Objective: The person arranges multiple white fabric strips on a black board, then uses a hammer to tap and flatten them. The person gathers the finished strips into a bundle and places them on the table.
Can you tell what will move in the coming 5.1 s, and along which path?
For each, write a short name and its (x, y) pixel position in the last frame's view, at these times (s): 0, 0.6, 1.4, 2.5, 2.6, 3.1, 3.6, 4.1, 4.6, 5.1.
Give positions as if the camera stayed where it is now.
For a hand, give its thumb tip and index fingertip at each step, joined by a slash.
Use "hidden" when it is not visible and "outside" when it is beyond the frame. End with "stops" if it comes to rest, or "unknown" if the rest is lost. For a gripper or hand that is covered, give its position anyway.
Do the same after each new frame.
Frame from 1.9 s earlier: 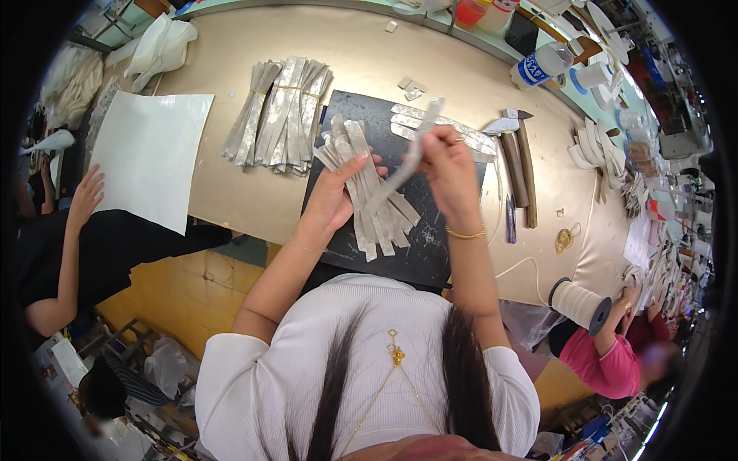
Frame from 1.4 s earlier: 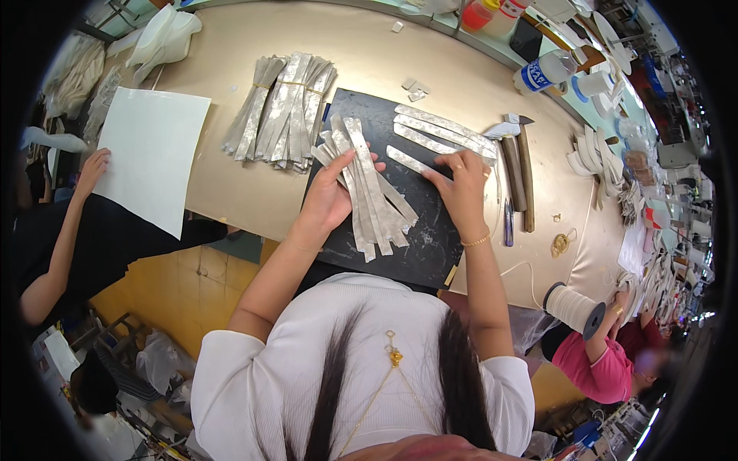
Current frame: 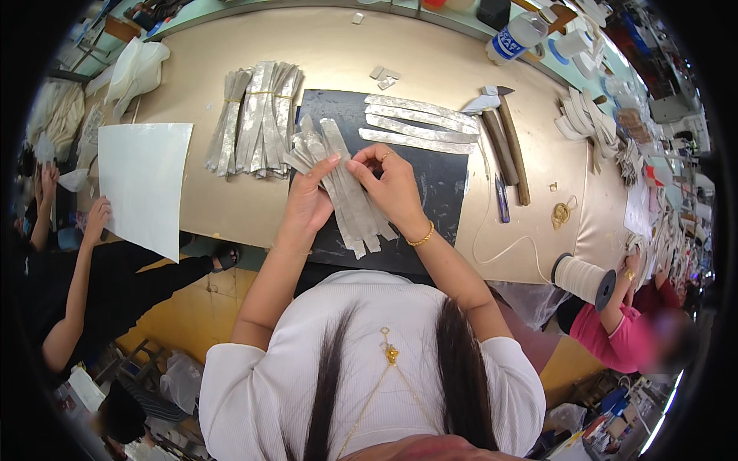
loose bunch of silvery-white fabric strips: (344, 189) (344, 187) (332, 196) (352, 193) (350, 193) (336, 198) (338, 204) (344, 193) (344, 172) (348, 169)
silvery-white fabric strip: (349, 179) (363, 175) (407, 170) (408, 151) stops
silvery-white fabric strip: hidden hidden hidden (369, 194) (369, 193) (432, 172) (398, 171) (407, 163) stops
left hand: (332, 157)/(334, 144) (354, 163)/(348, 142) (330, 168)/(328, 154) (356, 163)/(356, 150) (354, 163)/(352, 150) (339, 173)/(338, 158) (346, 181)/(350, 169) (351, 165)/(354, 154) (362, 146)/(355, 134) (363, 138)/(360, 129)
right hand: (350, 166)/(358, 165) (365, 164)/(369, 165) (410, 172)/(420, 159) (425, 164)/(435, 159) (398, 174)/(408, 168) (428, 163)/(427, 160) (423, 185)/(434, 176) (437, 163)/(444, 158) (409, 135)/(415, 129) (412, 139)/(413, 135)

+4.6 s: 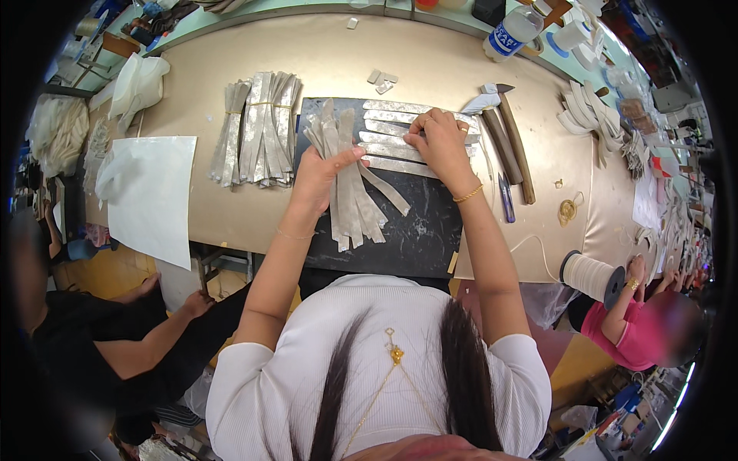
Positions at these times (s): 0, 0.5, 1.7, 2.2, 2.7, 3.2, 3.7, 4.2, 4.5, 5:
loose bunch of silvery-white fabric strips: (345, 179) (349, 175) (331, 199) (338, 202) (348, 207) (348, 195) (349, 194) (321, 200) (333, 201) (338, 201)
silvery-white fabric strip: (411, 131) (407, 139) (434, 187) (427, 192) (432, 199) (435, 185) (432, 189) (419, 218) stops
left hand: (360, 152)/(353, 140) (361, 144)/(359, 134) (360, 218)/(353, 200) (366, 228)/(352, 194) (370, 233)/(361, 195) (378, 214)/(369, 192) (374, 220)/(365, 189) (339, 214)/(329, 188) (368, 207)/(351, 187) (372, 208)/(355, 184)
right hand: (409, 137)/(414, 131) (411, 142)/(412, 137) (506, 167)/(493, 148) (505, 163)/(495, 157) (506, 160)/(496, 157) (511, 159)/(500, 153) (506, 168)/(496, 165) (464, 219)/(462, 208) (464, 218)/(464, 206) (460, 216)/(468, 210)

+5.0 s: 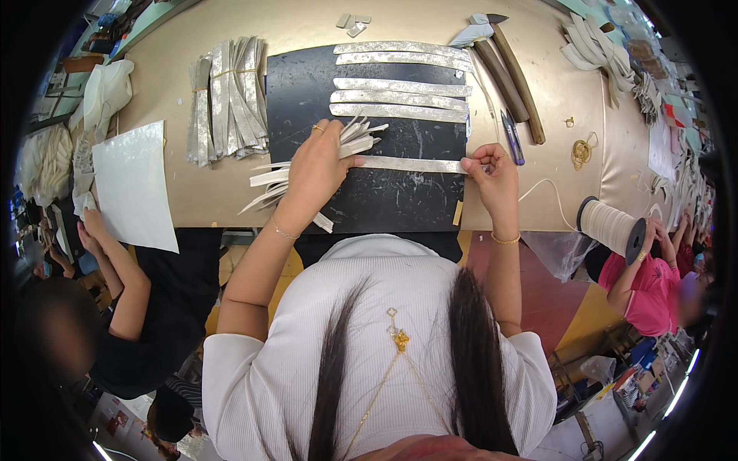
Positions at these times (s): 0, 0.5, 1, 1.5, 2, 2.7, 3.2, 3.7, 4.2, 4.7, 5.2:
loose bunch of silvery-white fabric strips: (323, 159) (312, 144) (323, 168) (316, 164) (312, 165) (310, 164) (315, 164) (315, 157) (308, 169) stops
silvery-white fabric strip: (413, 165) (411, 166) (415, 116) (385, 72) (393, 69) stops
silvery-white fabric strip: hidden hidden hidden (336, 145) (377, 143) (387, 124) stops
silvery-white fabric strip: hidden hidden hidden hidden hidden hidden (297, 160) (350, 137) (386, 155) (386, 141) (376, 142)
left hand: (361, 162)/(339, 138) (340, 150)/(327, 131) (302, 134)/(308, 127) (307, 134)/(302, 123) (294, 130)/(293, 117) (289, 133)/(295, 120) (298, 130)/(299, 119) (323, 138)/(310, 120) (294, 140)/(289, 131) (290, 136)/(292, 127) (300, 139)/(294, 129)
right hand: (462, 161)/(471, 154) (425, 171)/(429, 154) (427, 120)/(425, 115) (382, 70)/(385, 61) (393, 138)/(391, 131) (406, 122)/(414, 116) (361, 149)/(372, 133) (395, 131)/(392, 128) (406, 164)/(413, 142) (413, 146)/(422, 133) (326, 167)/(336, 156)

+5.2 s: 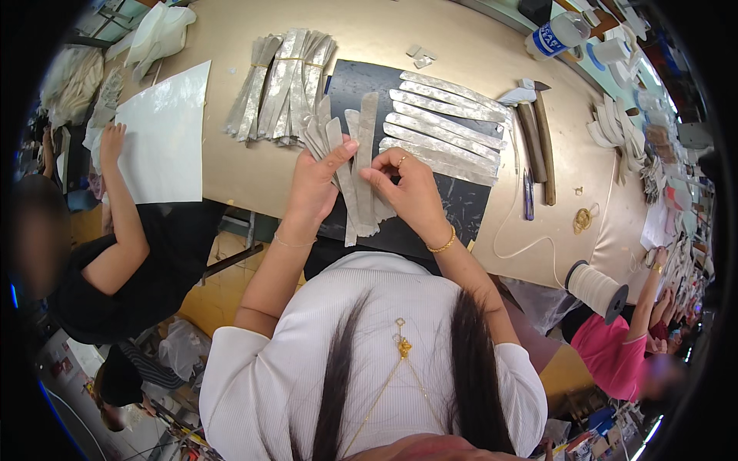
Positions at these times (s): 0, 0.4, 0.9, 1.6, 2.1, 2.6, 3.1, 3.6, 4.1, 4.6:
loose bunch of silvery-white fabric strips: (345, 171) (350, 175) (336, 175) (347, 177) (324, 181) (331, 182) (355, 178) (351, 179) (313, 186) (322, 185)
silvery-white fabric strip: (364, 159) (430, 154) (429, 181) stops
silvery-white fabric strip: hidden (366, 168) (354, 170) (369, 169) (414, 199) (426, 185) stops
silvery-white fabric strip: hidden hidden hidden hidden (333, 185) (339, 185) (387, 191) (383, 198) (422, 213) (422, 199)
left hand: (349, 145)/(345, 134) (349, 143)/(343, 132) (329, 140)/(324, 130) (352, 153)/(348, 138) (331, 154)/(325, 135) (338, 155)/(337, 144) (372, 171)/(367, 157) (368, 167)/(363, 159) (289, 146)/(314, 143) (307, 148)/(327, 144)
right hand: (365, 178)/(375, 171) (431, 167)/(430, 169) (440, 181)/(445, 178) (391, 185)/(404, 173) (422, 197)/(426, 189) (436, 197)/(448, 186) (394, 194)/(399, 186) (386, 197)/(396, 183) (425, 208)/(426, 203) (419, 208)/(432, 196)

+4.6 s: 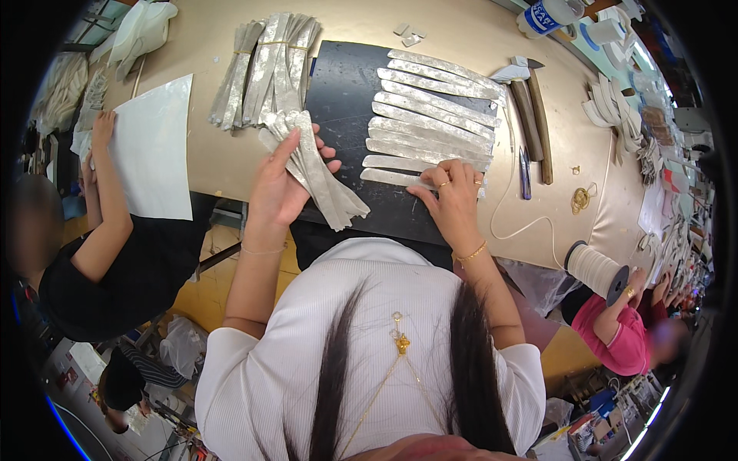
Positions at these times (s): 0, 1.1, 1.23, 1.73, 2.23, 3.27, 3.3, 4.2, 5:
loose bunch of silvery-white fabric strips: (311, 169) (295, 168) (296, 170) (314, 164) (327, 160) (325, 203) (326, 202) (324, 186) (331, 177)
silvery-white fabric strip: hidden hidden hidden hidden (378, 168) (395, 208) (395, 206) (404, 200) (394, 199)
silvery-white fabric strip: hidden hidden hidden hidden hidden hidden hidden (331, 184) (407, 175)
left hand: (294, 132)/(314, 127) (281, 139)/(306, 126) (283, 142)/(306, 128) (297, 138)/(331, 129) (329, 144)/(352, 138) (339, 183)/(345, 183) (341, 182)/(346, 182) (330, 163)/(348, 169) (336, 150)/(355, 145)
right hand: (414, 190)/(426, 177) (404, 200)/(406, 193) (405, 194)/(411, 185) (401, 200)/(416, 184) (381, 166)/(388, 160) (400, 223)/(406, 208) (401, 221)/(407, 206) (399, 211)/(409, 197) (421, 166)/(423, 157)

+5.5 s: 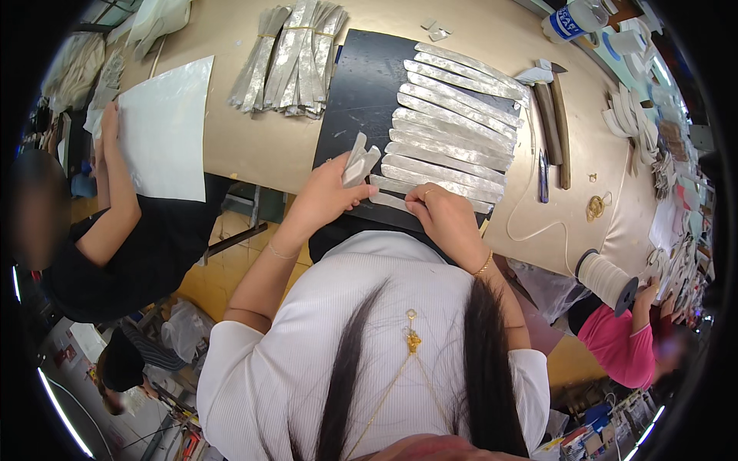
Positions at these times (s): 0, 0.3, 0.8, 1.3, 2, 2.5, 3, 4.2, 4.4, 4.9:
loose bunch of silvery-white fabric strips: (355, 167) (359, 173) (361, 170) (351, 167) (346, 172) (323, 160) (332, 132) (311, 154) (311, 164) (314, 156)
silvery-white fabric strip: (406, 205) (413, 208) (432, 209) (432, 209) (412, 201) stops
silvery-white fabric strip: hidden hidden hidden hidden (364, 172) (351, 165) (345, 133) (368, 108) stops
left hand: (376, 188)/(362, 173) (376, 195)/(356, 168) (373, 194)/(352, 169) (371, 188)/(354, 170) (357, 151)/(376, 143) (334, 143)/(341, 133) (353, 104)/(349, 97) (321, 120)/(330, 117) (324, 131)/(332, 129) (333, 127)/(336, 123)
right hand: (412, 207)/(414, 202) (423, 209)/(431, 200) (477, 216)/(487, 206) (485, 214)/(498, 199) (359, 179)/(376, 166) (356, 144)/(368, 145) (373, 78)/(381, 78) (376, 50)/(377, 48) (379, 41)/(382, 36) (342, 80)/(348, 80)

